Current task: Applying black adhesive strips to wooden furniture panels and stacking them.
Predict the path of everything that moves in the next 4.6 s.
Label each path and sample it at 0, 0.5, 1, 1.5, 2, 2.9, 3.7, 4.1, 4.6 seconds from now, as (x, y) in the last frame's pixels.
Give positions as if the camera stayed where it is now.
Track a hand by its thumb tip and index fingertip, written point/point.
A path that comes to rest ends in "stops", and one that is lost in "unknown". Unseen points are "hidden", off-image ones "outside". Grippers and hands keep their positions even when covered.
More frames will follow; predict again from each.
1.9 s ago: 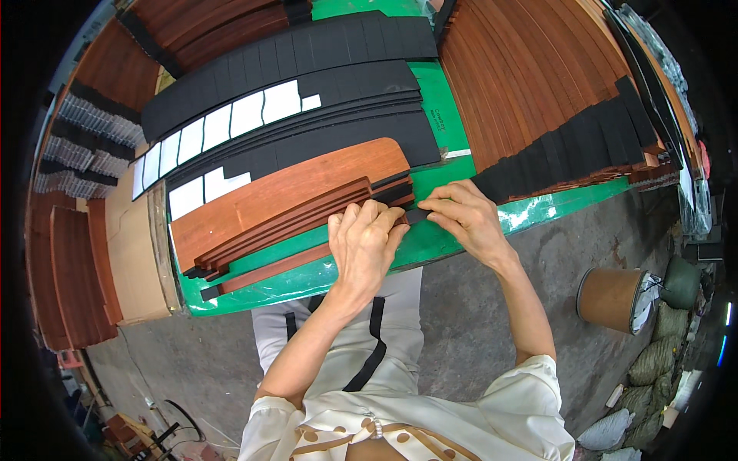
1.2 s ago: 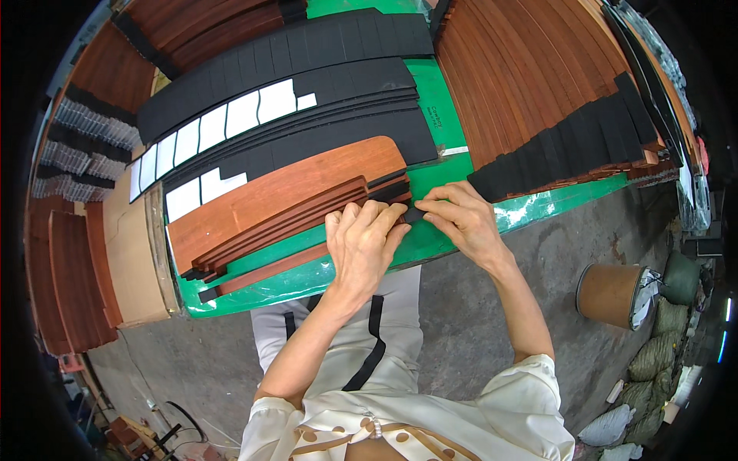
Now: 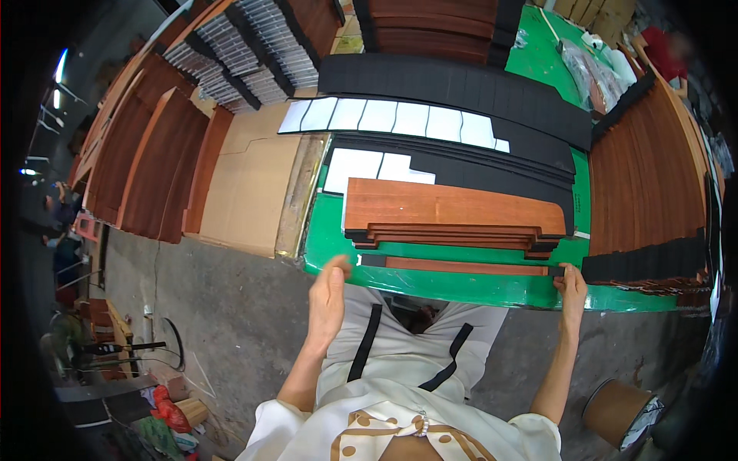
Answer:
reddish wooden panel: (467, 266) (449, 211) (456, 201) stops
reddish wooden panel: (206, 167) (206, 167) (206, 167) (215, 173) (265, 253) (464, 272) stops
left hand: (342, 271)/(342, 260) (320, 242)/(320, 222) (232, 205)/(220, 192) (212, 193)/(211, 193) (301, 308)/(288, 297) (379, 271)/(374, 252) (330, 190)/(338, 175) (340, 194)/(346, 184) (341, 218)/(344, 201)
right hand: (569, 266)/(559, 266) (589, 251)/(589, 237) (593, 237)/(597, 223) (585, 244)/(582, 239) (351, 306)/(344, 276) (487, 282)/(489, 268) (436, 172)/(420, 167) (441, 164)/(434, 160) (468, 200)/(462, 192)

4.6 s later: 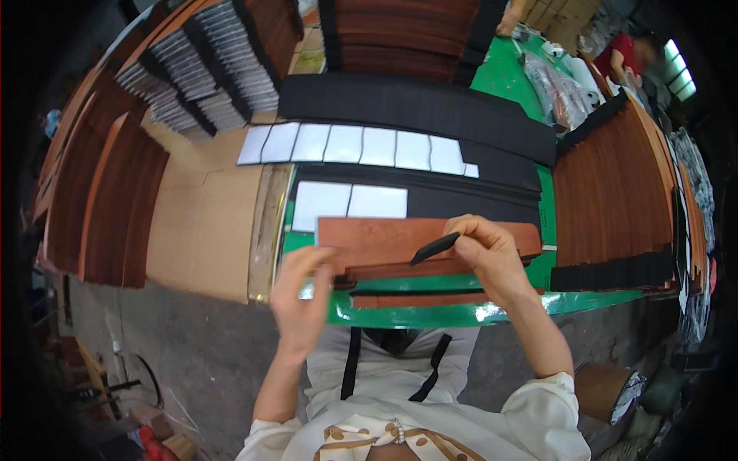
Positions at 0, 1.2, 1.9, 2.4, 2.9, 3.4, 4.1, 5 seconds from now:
reddish wooden panel: (444, 300) (444, 300) (444, 300) (444, 300) (429, 300) stops
black adhesive strip: (438, 245) (404, 364) (389, 323) (481, 294) (536, 300) (504, 300) stops
black adhesive strip: (423, 255) (363, 372) (324, 384) (355, 389) (378, 358) (455, 345) stops
left hand: (323, 268)/(326, 251) (371, 286)/(367, 282) (382, 334)/(384, 324) (375, 326)/(379, 313) (403, 310)/(418, 290) (485, 308)/(488, 292) stops
right hand: (454, 243)/(447, 234) (373, 373)/(379, 359) (397, 334)/(396, 318) (473, 307)/(482, 287) (531, 308)/(536, 293) (504, 308)/(508, 294) unknown

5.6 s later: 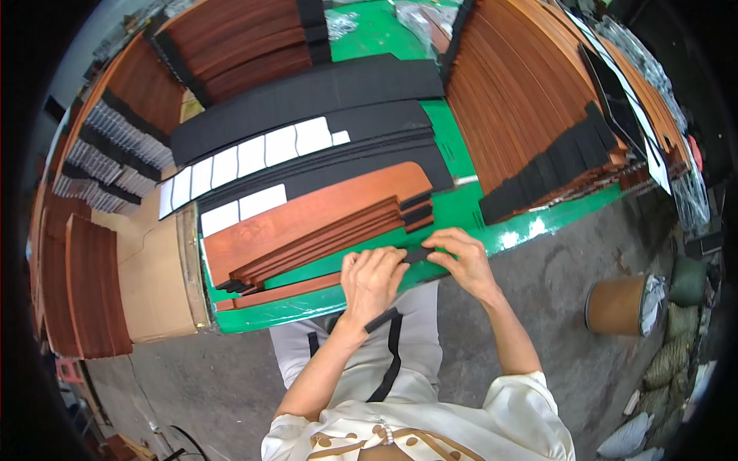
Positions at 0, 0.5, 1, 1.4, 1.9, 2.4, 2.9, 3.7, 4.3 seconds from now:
left hand: (404, 266)/(402, 256) (403, 265)/(400, 255) (403, 266)/(401, 255) (404, 265)/(404, 254) (407, 271)/(413, 259) (408, 271)/(416, 255) (400, 270)/(411, 255) (407, 278)/(417, 259) (408, 276)/(419, 257)
right hand: (430, 259)/(428, 244) (430, 258)/(429, 243) (430, 260)/(429, 240) (429, 252)/(431, 234) (424, 253)/(427, 239) (432, 247)/(442, 227) (448, 233)/(446, 221) (354, 135)/(353, 131) (355, 118)/(356, 121)

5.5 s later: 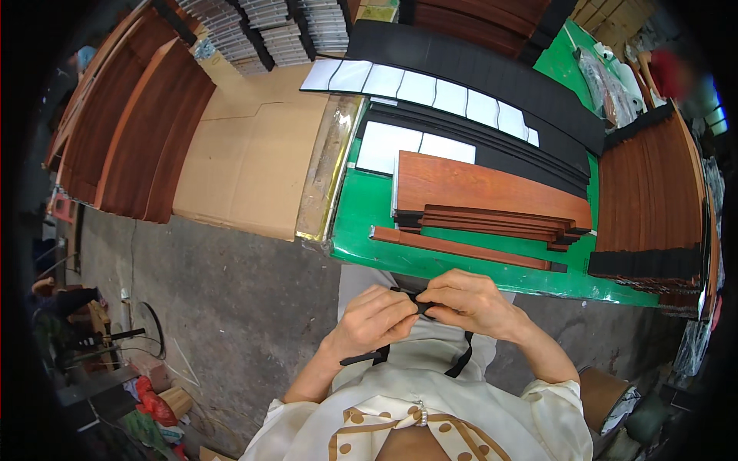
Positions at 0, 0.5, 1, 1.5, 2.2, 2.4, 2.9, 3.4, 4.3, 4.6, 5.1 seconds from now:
reddish wooden panel: (473, 251) (488, 255) (495, 259) (493, 258) (492, 258) (491, 255) (482, 261) (492, 238) (500, 190) (500, 186) (513, 193)
reddish wooden panel: (123, 115) (123, 115) (123, 115) (123, 115) (123, 115) (123, 115) (123, 115) (123, 115) (123, 115) (130, 110) (298, 114)
black adhesive strip: (360, 357) (350, 301) (362, 311) (361, 312) (368, 315) (371, 315) (350, 320) (333, 335) (144, 178) (127, 166) (259, 287)
short black adhesive strip: (420, 303) (418, 254) (409, 253) (408, 252) (411, 251) (408, 243) (393, 260) hidden hidden hidden hidden
left hand: (411, 313)/(410, 306) (386, 250)/(381, 229) (403, 263)/(397, 242) (403, 261)/(398, 243) (398, 260)/(401, 244) (394, 260)/(403, 246) (382, 257)/(373, 237) (374, 267)/(354, 227) (137, 148)/(118, 136) (134, 144)/(115, 140) (286, 226)/(298, 203)
right hand: (431, 314)/(423, 298) (423, 270)/(422, 249) (420, 264)/(417, 244) (418, 264)/(416, 244) (427, 266)/(423, 246) (426, 266)/(417, 250) (578, 259)/(583, 254) (595, 268)/(595, 254) (601, 229)/(606, 221) (580, 222)/(578, 218) (472, 241)/(469, 213)

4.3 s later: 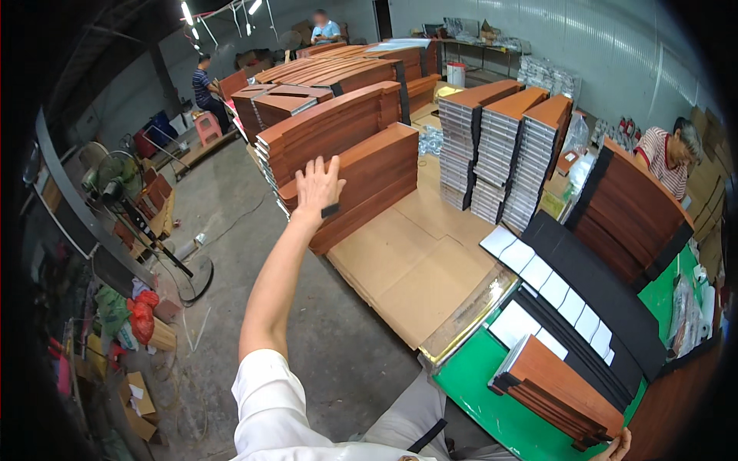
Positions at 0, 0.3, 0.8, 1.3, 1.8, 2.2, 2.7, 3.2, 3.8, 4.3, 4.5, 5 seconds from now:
reddish wooden panel: (355, 156) (356, 154) (487, 275) (553, 404) (532, 428) (533, 428) (533, 428) (533, 428) (529, 422) (523, 419) stops
black adhesive strip: (330, 211) (321, 188) (375, 361) (413, 414) (434, 412) (426, 428) (430, 440) (518, 457) outside (568, 451) stops
left hand: (340, 186)/(333, 162) (339, 179)/(325, 159) (430, 338)/(439, 326) (466, 394)/(475, 379) (471, 393)/(482, 373) (465, 393)/(474, 383) (444, 393)/(459, 386) (492, 412)/(506, 408) (535, 443)/(553, 431) (555, 451)/(562, 442) stops
right hand: (619, 435)/(626, 429) (607, 425)/(607, 422) (534, 410)/(542, 392) (555, 450)/(574, 432) (536, 441)/(543, 427) (500, 452)/(505, 442) (436, 449)/(441, 435) outside outside (567, 459)/(576, 448) stops

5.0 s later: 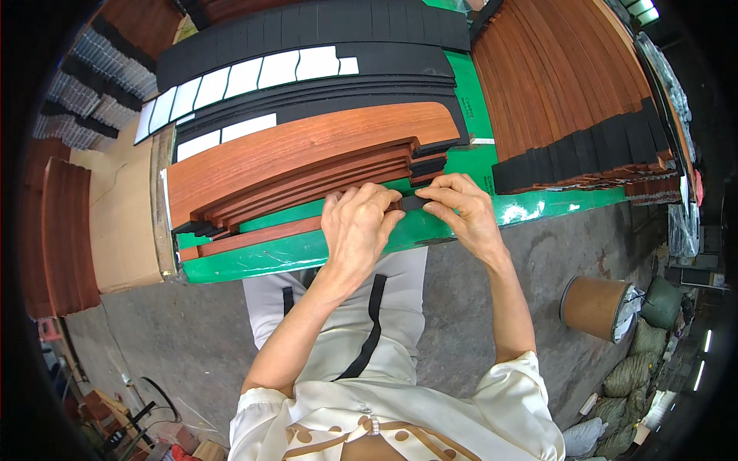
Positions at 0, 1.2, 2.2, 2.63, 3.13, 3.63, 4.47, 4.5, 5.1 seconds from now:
reddish wooden panel: (303, 226) (305, 224) (312, 231) (337, 234) (340, 243) (331, 236) (311, 232) (309, 233) (303, 232)
black adhesive strip: (412, 203) (422, 199) (423, 201) (442, 199) (434, 200) stops
short black adhesive strip: hidden hidden hidden (333, 47) (347, 54) (360, 42) (219, 261) stops
left hand: (398, 216)/(393, 201) (400, 213)/(402, 199) (401, 221)/(417, 202) (421, 225)/(443, 198) (399, 259)/(417, 235) (378, 271)/(396, 252) (235, 261)/(225, 246) stops
right hand: (426, 209)/(422, 192) (435, 205)/(432, 188) (449, 196)/(444, 180) (378, 56)/(371, 49) (368, 64)/(367, 62) (372, 37)/(370, 43) (243, 263)/(229, 246) stops

